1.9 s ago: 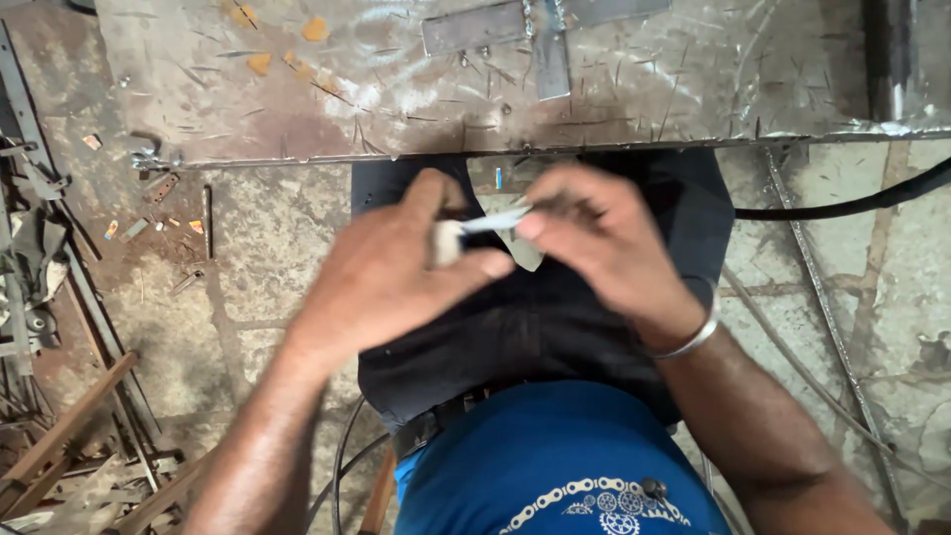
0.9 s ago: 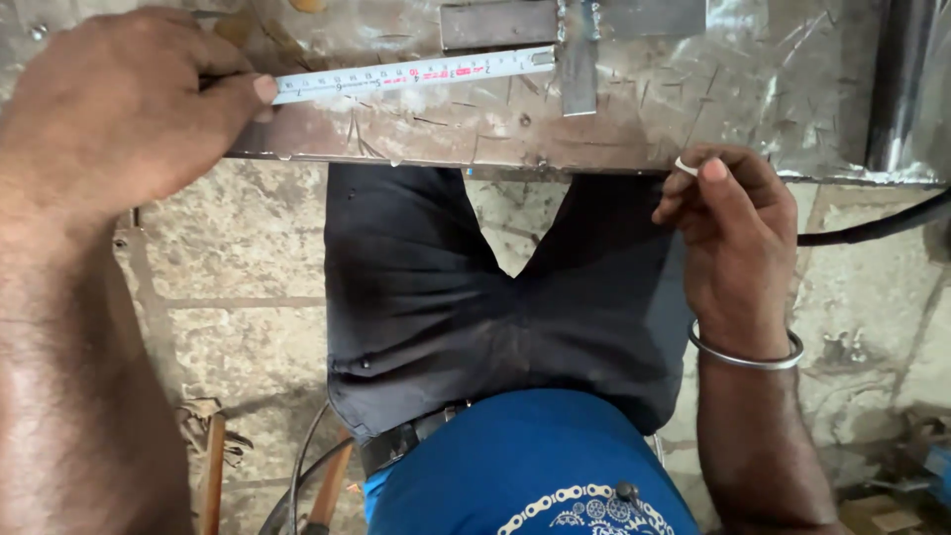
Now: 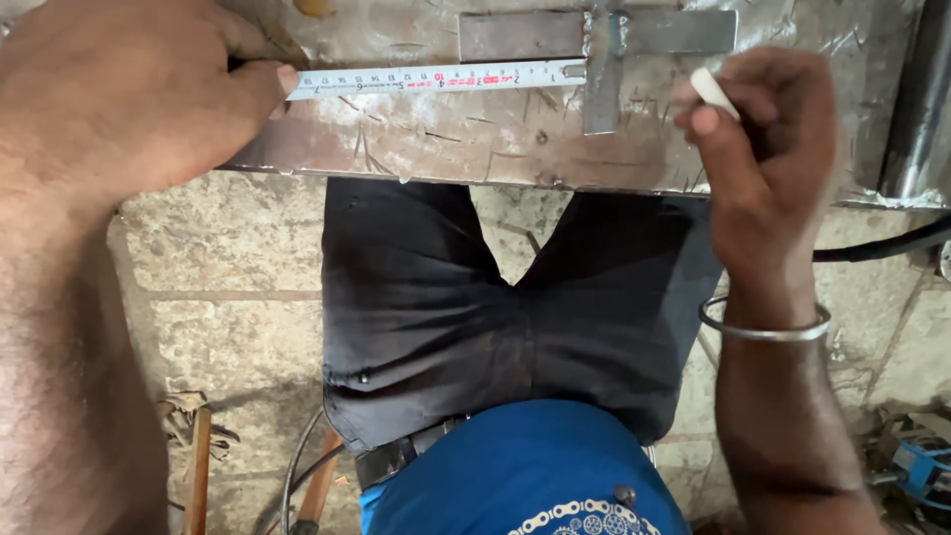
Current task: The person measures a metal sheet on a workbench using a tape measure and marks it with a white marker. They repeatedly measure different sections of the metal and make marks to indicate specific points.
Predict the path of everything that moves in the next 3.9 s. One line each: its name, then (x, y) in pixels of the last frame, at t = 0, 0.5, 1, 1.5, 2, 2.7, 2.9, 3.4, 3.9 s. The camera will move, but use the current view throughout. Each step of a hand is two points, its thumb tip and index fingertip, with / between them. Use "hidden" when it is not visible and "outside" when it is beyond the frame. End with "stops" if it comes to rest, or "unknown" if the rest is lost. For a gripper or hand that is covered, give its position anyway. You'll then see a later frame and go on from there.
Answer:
blue tape measure: (260, 83) (265, 90) (272, 93) (271, 91) (271, 91) (241, 154) (457, 229) (628, 274) (706, 261)
white chalk marker: (713, 94) (579, 58) (546, 52) (525, 59) (522, 46) (769, 126) (653, 149) (597, 211) hidden
left hand: (265, 82)/(249, 86) (258, 88)/(236, 100) (258, 91)/(230, 97) (258, 91)/(236, 99) (265, 95)/(233, 100) (304, 127)/(305, 144) (483, 178)/(503, 194) (645, 254)/(651, 252) (543, 217)/(560, 212)
right hand: (717, 100)/(733, 66) (613, 80)/(606, 64) (583, 76)/(572, 60) (568, 77)/(551, 70) (572, 67)/(556, 66) (776, 157)/(759, 154) (642, 208)/(647, 174) (643, 261)/(607, 234) (668, 232)/(677, 229)

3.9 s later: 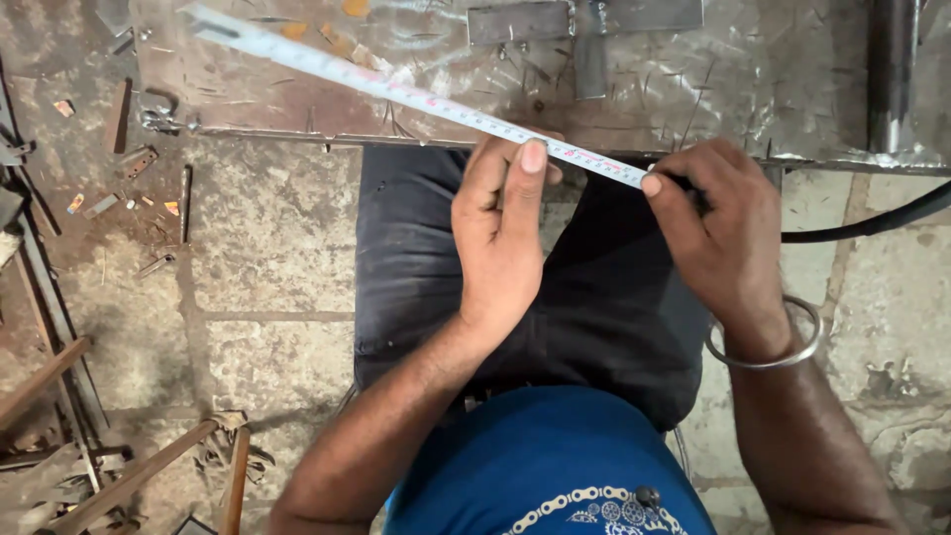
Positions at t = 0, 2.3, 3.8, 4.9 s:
blue tape measure: (684, 193) (754, 46) (760, 40) (704, 104)
left hand: (533, 154)/(551, 159) (445, 42)/(438, 33) (444, 48)/(440, 34) (507, 125)/(505, 121)
right hand: (652, 179)/(661, 178) (766, 31)/(774, 54) (745, 43)/(762, 39) (667, 104)/(694, 96)

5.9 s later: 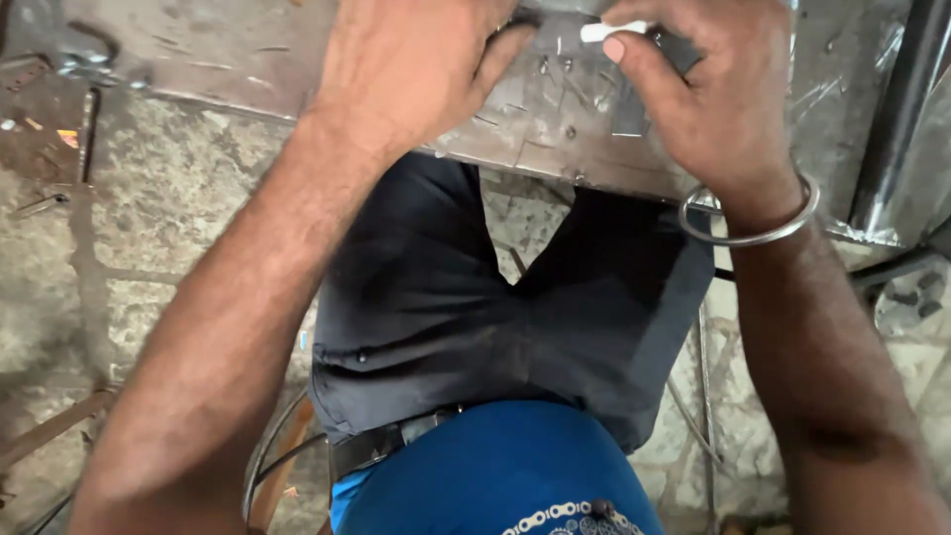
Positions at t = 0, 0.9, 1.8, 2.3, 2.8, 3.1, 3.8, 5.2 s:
blue tape measure: (520, 187) (495, 48) (501, 46) (494, 48) (463, 19) (535, 197) (434, 208) (499, 150)
white chalk marker: (612, 30) (571, 47) (565, 28) outside (648, 161) (680, 174) (687, 88) (721, 148)
welded metal cross: (642, 42) (642, 42) (642, 42) (642, 42) (642, 42) (642, 42) (555, 48) (606, 32)
left hand: (521, 53)/(509, 9) (519, 54)/(497, 19) (519, 53)/(494, 18) (521, 51)/(496, 12) outside (518, 97)/(512, 121) (490, 187)/(452, 173) (529, 149)/(499, 130)
right hand: (629, 49)/(624, 33) (606, 74)/(599, 60) (612, 58)/(601, 56) (642, 7)/outside (656, 188)/(640, 178) (626, 190)/(659, 162) (626, 141)/(670, 109) (667, 155)/(707, 141)

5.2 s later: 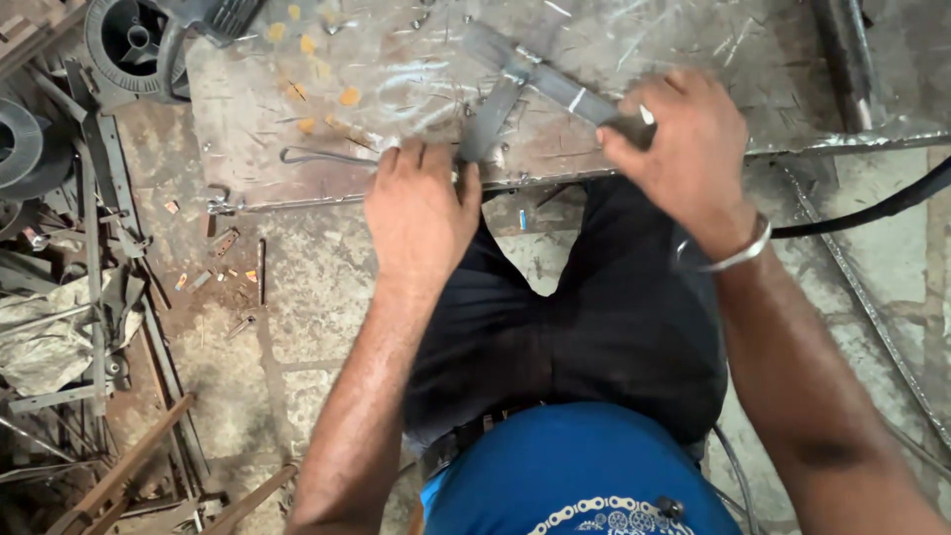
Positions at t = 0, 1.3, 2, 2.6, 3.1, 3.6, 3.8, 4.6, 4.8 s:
blue tape measure: (450, 175) (448, 241) (304, 205) (298, 185) (298, 178) (309, 174) stops
white chalk marker: (646, 114) hidden (621, 77) (626, 60) (613, 59) (514, 61) (474, 76) (471, 87) (469, 89)
left hand: (472, 168)/(445, 162) (479, 254)/(461, 198) (321, 194)/(312, 201) (314, 175)/(294, 175) (310, 167)/(293, 174) (308, 164)/(287, 170) (307, 165)/(283, 176) stops
right hand: (603, 137)/(631, 114) (529, 209)/(524, 200) (638, 80)/(633, 83) (636, 57)/(638, 63) (628, 57)/(628, 65) (538, 67)/(520, 58) (499, 78)/(480, 72) (499, 95)/(487, 88) (497, 95)/(486, 92)

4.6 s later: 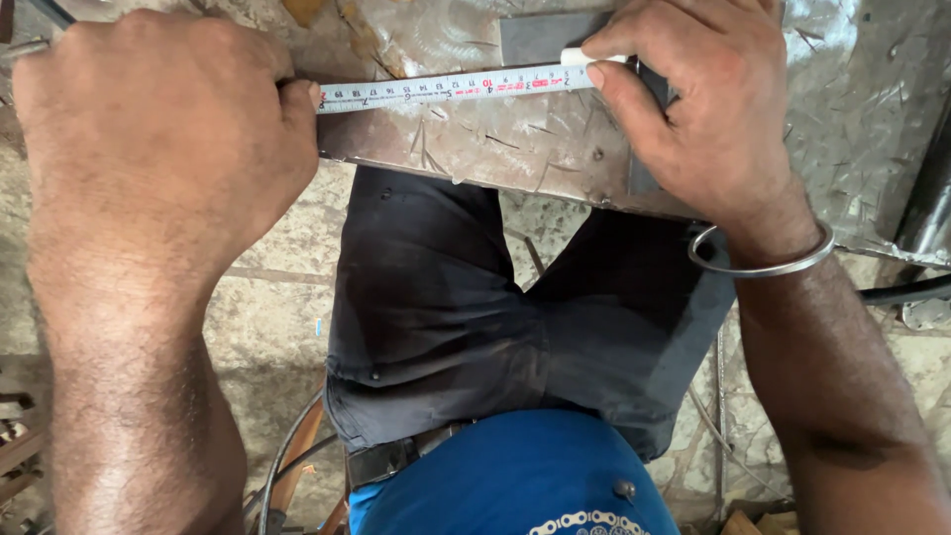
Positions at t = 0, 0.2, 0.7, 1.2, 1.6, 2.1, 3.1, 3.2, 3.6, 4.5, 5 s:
blue tape measure: (288, 98) (286, 97) (289, 98) (279, 91) (266, 80) (187, 84) hidden hidden hidden hidden hidden
white chalk marker: (590, 56) (587, 58) (618, 16) (714, 156) (735, 240) (767, 225) (588, 54) (585, 55) (581, 61) (578, 35) (580, 4)
left hand: (287, 85)/(228, 92) (287, 86)/(231, 90) (292, 85)/(230, 89) (286, 78)/(227, 75) (275, 83)/(227, 54) (246, 109)/(241, 123) (491, 83)/(465, 29) (493, 84)/(469, 29) (494, 78)/(467, 34) (492, 77)/(469, 31) (496, 70)/(468, 33)
right hand: (624, 86)/(618, 72) (622, 84)/(614, 77) (651, 57)/(643, 41) (716, 169)/(730, 169) (736, 245)/(746, 248) (772, 243)/(757, 243) (606, 78)/(599, 58) (605, 78)/(598, 59) (596, 86)/(592, 69) (596, 56)/(587, 44) (586, 21)/(581, 0)

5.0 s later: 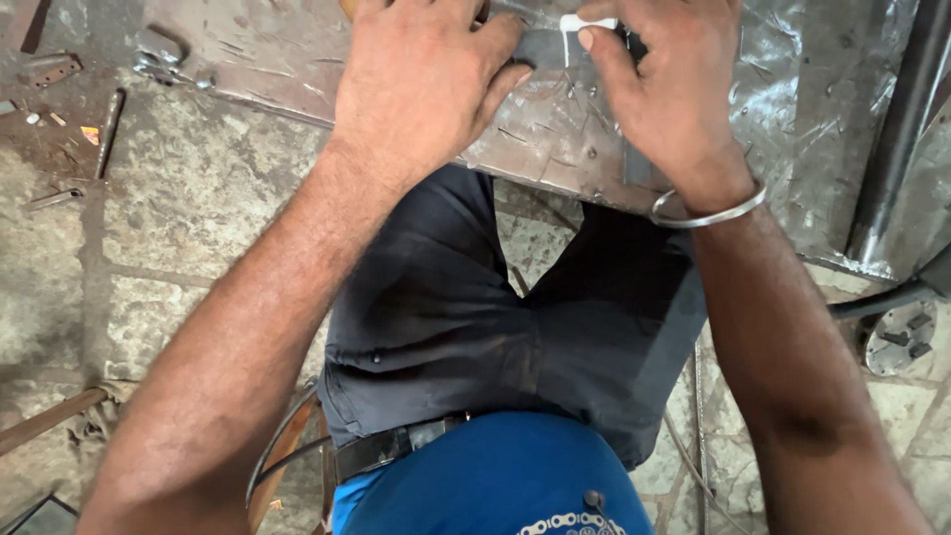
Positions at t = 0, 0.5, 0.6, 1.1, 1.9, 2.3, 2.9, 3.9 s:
blue tape measure: hidden (464, 59) (456, 40) (451, 38) (446, 28) stops
white chalk marker: (588, 24) (764, 64) (751, 74) (692, 119) (741, 137) (736, 138) (730, 128) (785, 89)
left hand: (516, 73)/(495, 41) (509, 62)/(466, 6) (502, 45)/outside (489, 29)/outside (482, 25)/outside stops
right hand: (592, 38)/(589, 20) (757, 78)/(757, 60) (742, 110)/(738, 88) (619, 172)/(682, 117) (682, 176)/(734, 137) (681, 175)/(728, 135) (677, 163)/(724, 126) (724, 129)/(781, 93)

